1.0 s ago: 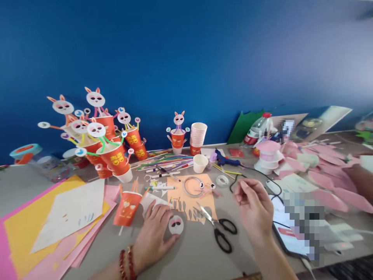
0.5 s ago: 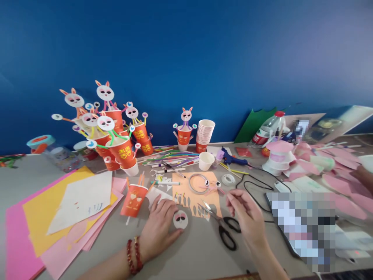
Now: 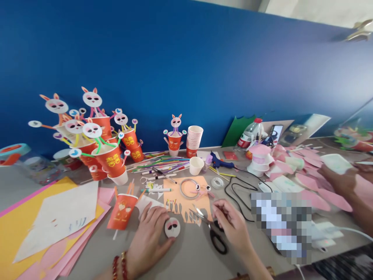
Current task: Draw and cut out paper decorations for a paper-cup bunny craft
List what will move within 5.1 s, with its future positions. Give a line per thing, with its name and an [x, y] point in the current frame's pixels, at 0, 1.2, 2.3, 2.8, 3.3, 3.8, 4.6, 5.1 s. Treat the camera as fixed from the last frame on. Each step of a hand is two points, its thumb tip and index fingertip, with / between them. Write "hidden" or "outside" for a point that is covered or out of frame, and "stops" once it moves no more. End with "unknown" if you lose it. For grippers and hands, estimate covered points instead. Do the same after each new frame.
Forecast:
round white bunny face cutout: [173, 227] [173, 227] [169, 227] [155, 212] hidden hidden hidden [152, 216]
black-handled scissors: [212, 227] [212, 229] [211, 226] [211, 226] [208, 223] [210, 226] [211, 228] [214, 234]
left hand: [170, 235]/[171, 222] [174, 240]/[176, 228] [164, 231]/[167, 224] [148, 218]/[153, 212] [180, 222]/[178, 203] [175, 219]/[173, 200] [182, 229]/[183, 206] outside/[199, 233]
right hand: [215, 207]/[213, 211] [210, 214]/[208, 215] [212, 216]/[210, 215] [211, 215]/[209, 214] [204, 220]/[199, 216] [204, 219]/[197, 215] [205, 217]/[197, 215] [208, 215]/[200, 213]

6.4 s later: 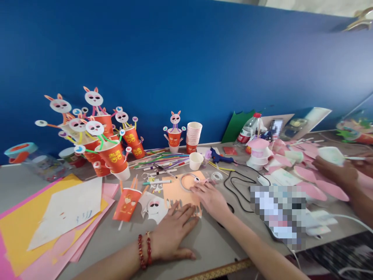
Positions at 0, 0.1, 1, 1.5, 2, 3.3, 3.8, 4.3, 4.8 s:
large thin tape ring: [189, 181] [193, 179] [208, 173] stops
pink pipe-cleaner piece with eyes: [200, 180] [204, 179] [216, 174] stops
thin curved white paper scrap: hidden hidden hidden hidden hidden hidden hidden [187, 213] [182, 229]
left hand: [198, 263]/[202, 218] [198, 263]/[202, 218] [199, 258]/[202, 218] [196, 264]/[199, 222] [159, 224]/[161, 199] [179, 238]/[183, 217] [184, 225]/[182, 221] [178, 204]/[177, 212] [173, 196]/[172, 207]
right hand: [200, 193]/[190, 189] [204, 192]/[194, 188] [216, 185]/[209, 179] [216, 184]/[209, 179] [213, 189]/[210, 181] [195, 232]/[190, 216] [194, 216]/[192, 221] [196, 242]/[191, 220] [184, 252]/[183, 208]

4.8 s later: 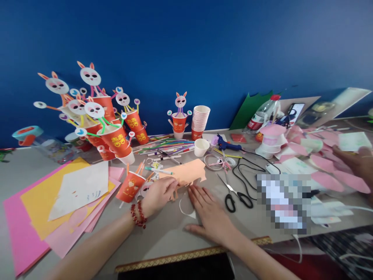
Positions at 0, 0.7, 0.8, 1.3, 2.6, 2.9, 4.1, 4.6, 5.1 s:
peach paper sheet with cutouts: [184, 173] [185, 175] [185, 176] [183, 184] stops
black and clear pen: hidden hidden hidden hidden hidden hidden hidden [217, 191] [226, 223]
black pen cap: hidden hidden hidden hidden hidden hidden hidden [196, 187] [197, 221]
thin curved white paper scrap: [185, 212] [141, 260] outside hidden hidden hidden hidden hidden hidden
left hand: [177, 181]/[176, 191] [179, 182]/[177, 192] [180, 185]/[178, 194] [191, 226]/[187, 200] [189, 240]/[188, 208] [186, 238]/[189, 206] [165, 151]/[169, 154] [197, 190]/[192, 191] [199, 219]/[185, 234]
right hand: [187, 232]/[187, 193] outside/[148, 226] outside/[122, 247] [194, 208]/[192, 187] [208, 188]/[209, 175] [216, 188]/[217, 194] [218, 196]/[213, 194] [204, 178]/[194, 176] [208, 208]/[198, 218]

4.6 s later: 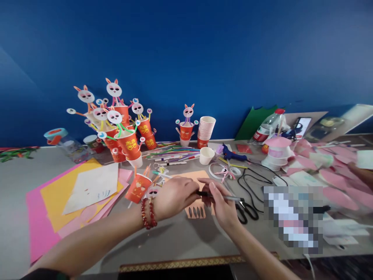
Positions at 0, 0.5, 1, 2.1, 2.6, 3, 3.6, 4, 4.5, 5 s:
black and clear pen: [220, 196] [228, 225] [265, 204] [210, 202] [208, 201] stops
black pen cap: [200, 193] [201, 225] [164, 163] [173, 169] stops
left hand: [201, 193]/[197, 195] [203, 219]/[189, 233] [165, 169]/[163, 174] [180, 223]/[188, 211] [180, 220]/[188, 210] stops
right hand: [209, 183]/[199, 181] [212, 209]/[202, 220] [268, 189]/[263, 199] [198, 199]/[199, 203] [197, 197]/[198, 202] stops

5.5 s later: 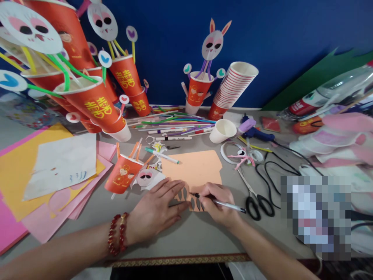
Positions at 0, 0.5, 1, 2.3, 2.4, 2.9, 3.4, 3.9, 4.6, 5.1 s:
right hand: [204, 195]/[205, 204] [207, 196]/[209, 207] [204, 189]/[204, 197] [204, 190]/[204, 197] [204, 190]/[204, 197] [204, 190]/[204, 197] [205, 190]/[205, 198] [206, 191]/[207, 200] [207, 195]/[209, 205] [206, 197]/[209, 207]

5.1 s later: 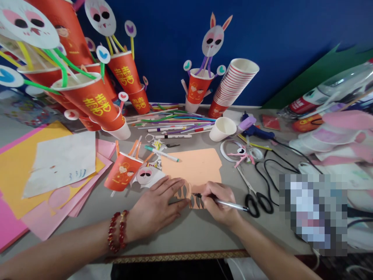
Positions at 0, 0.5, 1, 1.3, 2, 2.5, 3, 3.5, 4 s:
black and clear pen: [221, 201] [226, 194] [224, 198] [222, 197] [222, 197] [222, 197] [222, 199] [225, 200] [227, 201]
right hand: [206, 194]/[208, 205] [210, 187]/[211, 193] [209, 190]/[211, 193] [208, 189]/[209, 194] [206, 188]/[207, 192] [206, 189]/[207, 194] [206, 191]/[208, 198] [209, 193]/[211, 201] [211, 195]/[214, 203]

